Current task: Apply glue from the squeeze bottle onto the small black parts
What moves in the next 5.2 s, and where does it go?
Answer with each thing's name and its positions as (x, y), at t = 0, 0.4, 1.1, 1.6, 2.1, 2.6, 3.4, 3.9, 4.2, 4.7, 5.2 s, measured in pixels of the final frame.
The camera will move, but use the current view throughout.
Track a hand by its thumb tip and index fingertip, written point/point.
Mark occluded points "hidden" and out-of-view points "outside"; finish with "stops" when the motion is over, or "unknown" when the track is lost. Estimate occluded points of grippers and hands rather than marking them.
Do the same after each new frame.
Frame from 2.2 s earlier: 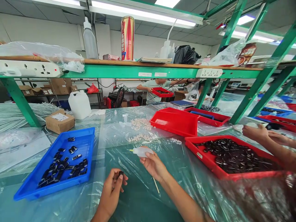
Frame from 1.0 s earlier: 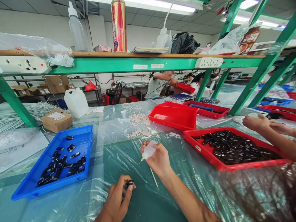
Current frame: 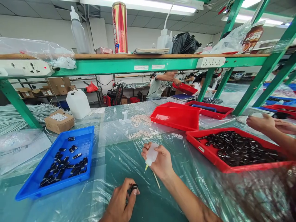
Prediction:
left hand: (135, 190)/(137, 191) (135, 191)/(137, 191) (137, 192)/(138, 191) (137, 193)/(138, 193) (137, 194)/(139, 192) (137, 194)/(138, 193) (136, 195)/(138, 192) (137, 195)/(139, 193) stops
right hand: (154, 143)/(142, 146) (160, 138)/(147, 142) (152, 146)/(142, 149) (152, 150)/(143, 150) (152, 151)/(144, 151) (153, 152)/(139, 151) (151, 151)/(142, 152) (150, 152)/(139, 152) (152, 153)/(141, 152) (152, 153)/(142, 153) (151, 152)/(136, 152)

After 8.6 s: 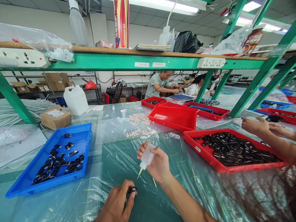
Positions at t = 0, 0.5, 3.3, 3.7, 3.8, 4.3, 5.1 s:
translucent glue squeeze bottle: (148, 156) (148, 156) (142, 155) (147, 159) (148, 162) (146, 170) (144, 176)
right hand: (152, 151)/(136, 148) (151, 151)/(137, 150) (146, 148)/(134, 145) (151, 146)/(137, 156) (150, 146)/(138, 159) (148, 148)/(136, 161) (147, 164)/(139, 181)

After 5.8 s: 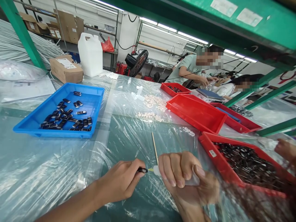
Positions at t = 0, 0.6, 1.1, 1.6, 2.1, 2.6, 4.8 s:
translucent glue squeeze bottle: (177, 175) (176, 179) (176, 182) (176, 184) (177, 186) (184, 185) (182, 183)
left hand: (144, 174)/(144, 172) (144, 173)/(144, 171) (143, 173)/(145, 172) (145, 175)/(149, 166) (146, 179)/(145, 176) (146, 180)/(146, 176) (148, 177)/(146, 173)
right hand: (197, 154)/(158, 161) (195, 177)/(164, 183) (200, 186)/(173, 193) (193, 177)/(165, 189) (196, 186)/(166, 194) (206, 182)/(173, 191) (205, 161)/(167, 161)

